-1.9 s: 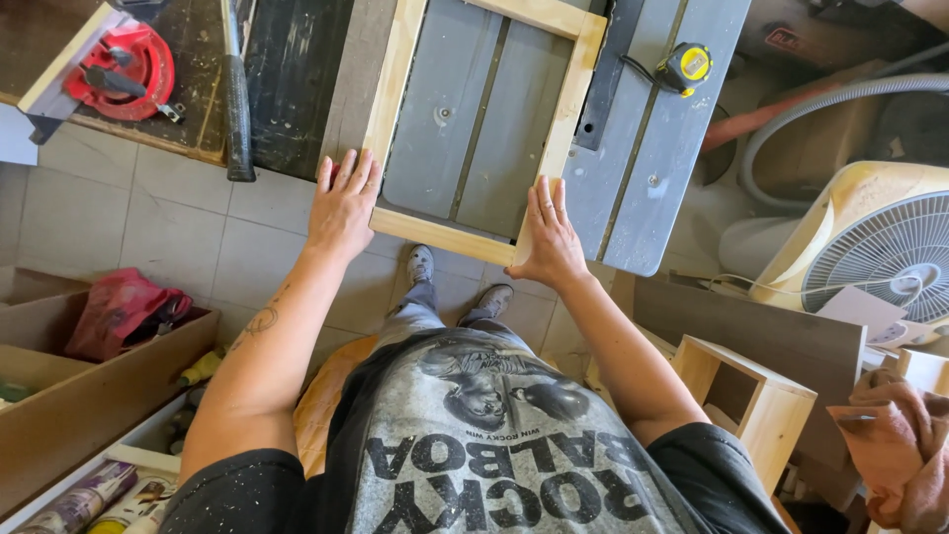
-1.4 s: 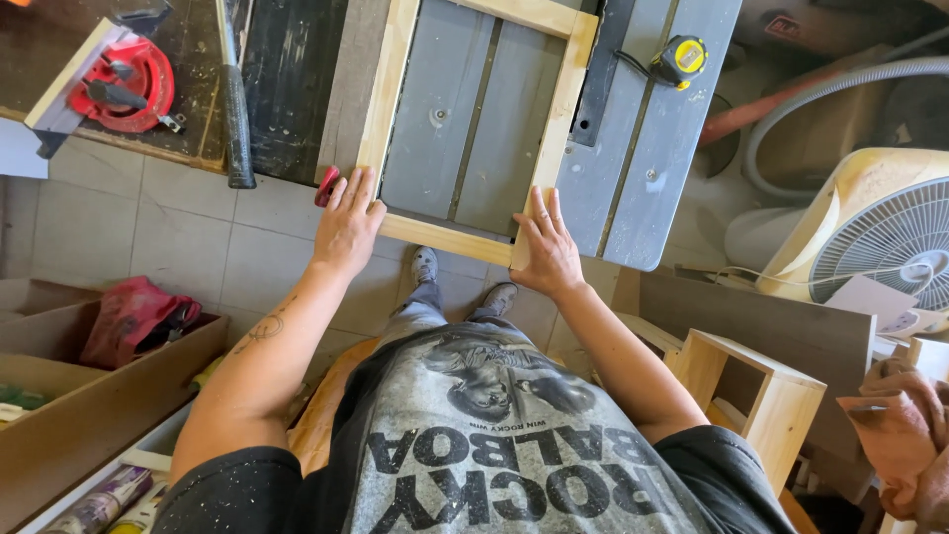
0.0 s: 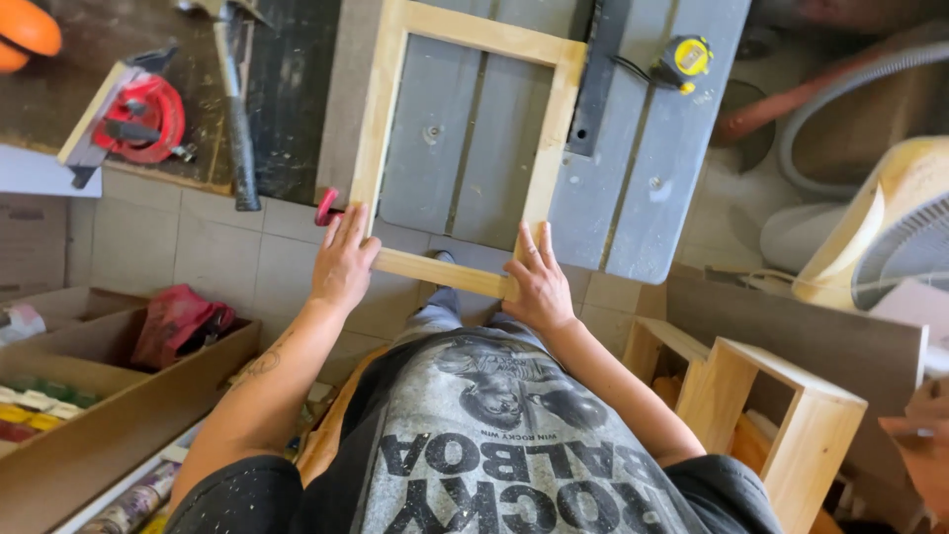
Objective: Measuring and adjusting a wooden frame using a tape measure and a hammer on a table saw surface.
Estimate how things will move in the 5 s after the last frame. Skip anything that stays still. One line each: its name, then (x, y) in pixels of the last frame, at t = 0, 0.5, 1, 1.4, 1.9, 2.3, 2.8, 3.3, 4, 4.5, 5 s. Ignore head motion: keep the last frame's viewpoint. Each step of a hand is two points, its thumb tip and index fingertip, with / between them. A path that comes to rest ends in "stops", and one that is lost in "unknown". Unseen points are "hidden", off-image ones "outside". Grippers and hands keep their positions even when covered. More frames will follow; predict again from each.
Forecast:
claw hammer with black grip: (236, 98) (236, 98) (236, 98) (236, 98) (229, 90) (318, 22) outside outside outside (251, 45) (241, 94)
left hand: (372, 249)/(372, 245) (373, 244)/(372, 242) (364, 239)/(355, 212) (290, 177)/(248, 150) (249, 129)/(226, 120) (335, 78)/(305, 60) (391, 50)/(368, 27) outside outside (270, 84)/(242, 69) (321, 201)/(296, 142)
right hand: (509, 299)/(505, 269) (507, 299)/(505, 266) (501, 304)/(508, 239) (493, 305)/(511, 233) (491, 308)/(511, 236) (479, 303)/(512, 237) (507, 281)/(503, 237) (470, 303)/(505, 236) (472, 300)/(510, 235) (473, 303)/(502, 236) (487, 304)/(515, 234)

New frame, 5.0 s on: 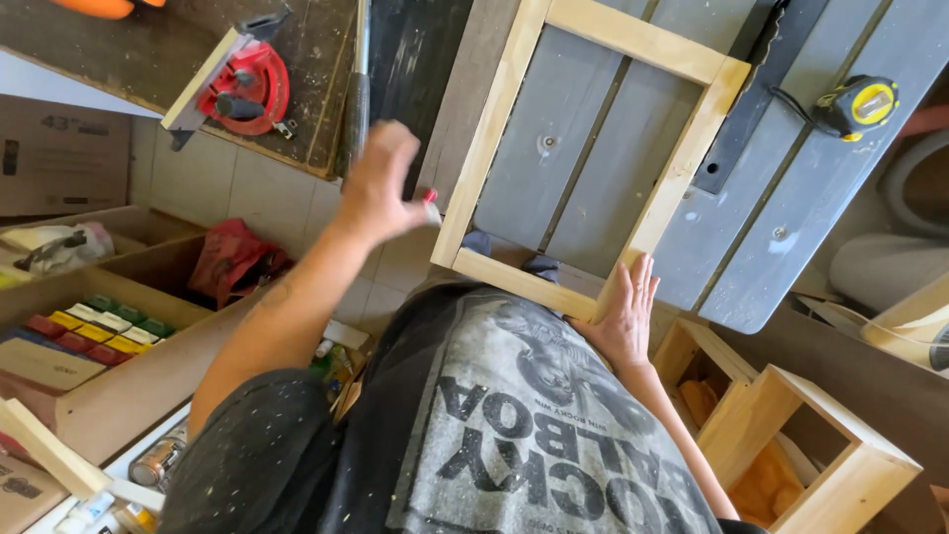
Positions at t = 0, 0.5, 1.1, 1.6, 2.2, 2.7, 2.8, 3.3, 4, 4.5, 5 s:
rectangular light wooden frame: (584, 151) (589, 140) (591, 136) (586, 124) (582, 123) (581, 117) (578, 118) (596, 127) stops
claw hammer with black grip: (360, 77) (360, 77) (360, 77) (360, 77) (360, 77) (360, 77) (360, 77) (360, 77) (437, 38) outside outside
left hand: (423, 197)/(414, 139) (445, 253)/(469, 182) (446, 244)/(472, 170) (448, 231)/(482, 157) (447, 222)/(479, 196) (445, 228)/(485, 179) (447, 226)/(486, 175) (404, 143)/(382, 114) (442, 94)/(425, 66) outside outside
right hand: (571, 320)/(620, 261) (577, 307)/(636, 244) (577, 293)/(638, 239) (581, 282)/(633, 226) (594, 274)/(613, 240) (582, 287)/(636, 236) (580, 291)/(635, 235) (583, 286)/(644, 236) (581, 284)/(647, 233) stops

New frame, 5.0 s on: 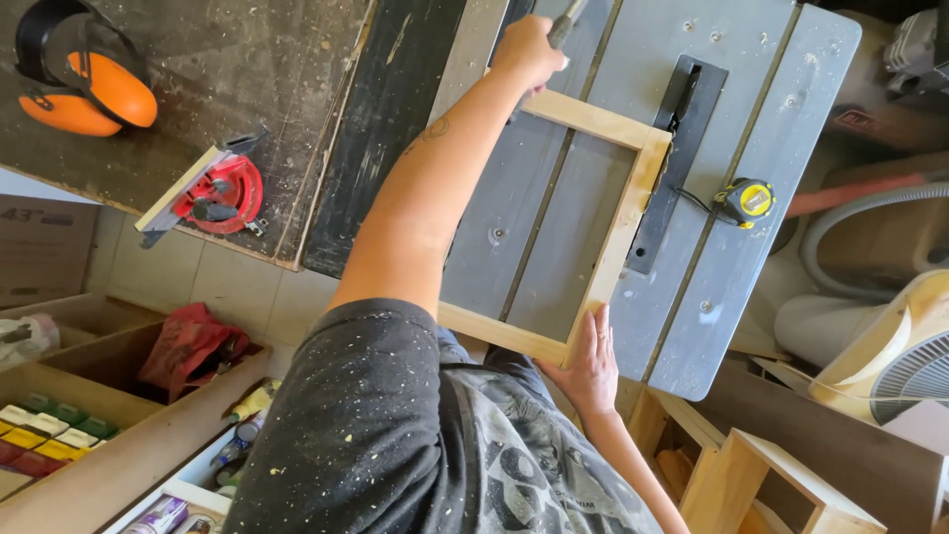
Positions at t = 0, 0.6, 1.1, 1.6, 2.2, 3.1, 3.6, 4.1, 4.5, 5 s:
claw hammer with black grip: (565, 21) (536, 19) (339, 123) (333, 151) (334, 152) (537, 163) (545, 18) (394, 80) (301, 141) (305, 146)
left hand: (549, 56)/(550, 45) (528, 60)/(521, 13) (357, 158)/(331, 130) (418, 327)/(455, 271) (360, 199)/(321, 181) (533, 211)/(518, 190) (547, 65)/(534, 64) (398, 133)/(385, 108) (311, 185)/(288, 165) (415, 325)/(444, 290)

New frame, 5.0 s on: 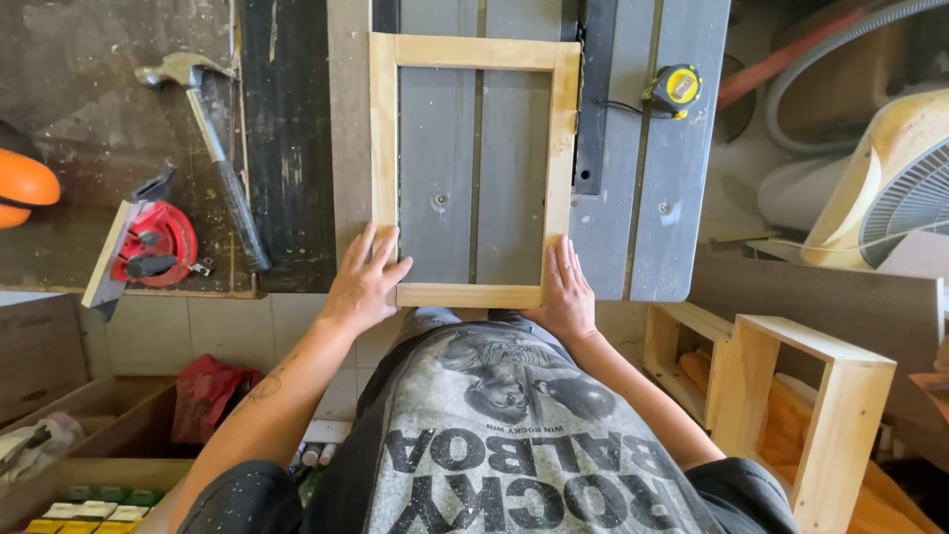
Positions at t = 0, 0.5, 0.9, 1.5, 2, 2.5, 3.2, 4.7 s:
rectangular light wooden frame: (472, 174) (469, 177) (470, 173) (468, 175) (470, 185) (474, 178) (476, 204) (468, 290)
left hand: (391, 304)/(407, 262) (390, 303)/(396, 290) (390, 300)/(399, 289) (392, 304)/(402, 288) (391, 314)/(400, 299) (396, 303)/(404, 296) (394, 324)/(402, 314) (382, 379)/(377, 363)
right hand: (518, 300)/(547, 247) (522, 311)/(528, 283) (521, 309)/(530, 281) (521, 309)/(530, 283) (524, 318)/(532, 292) (520, 314)/(534, 293) (517, 333)/(534, 314) (541, 416)/(561, 364)

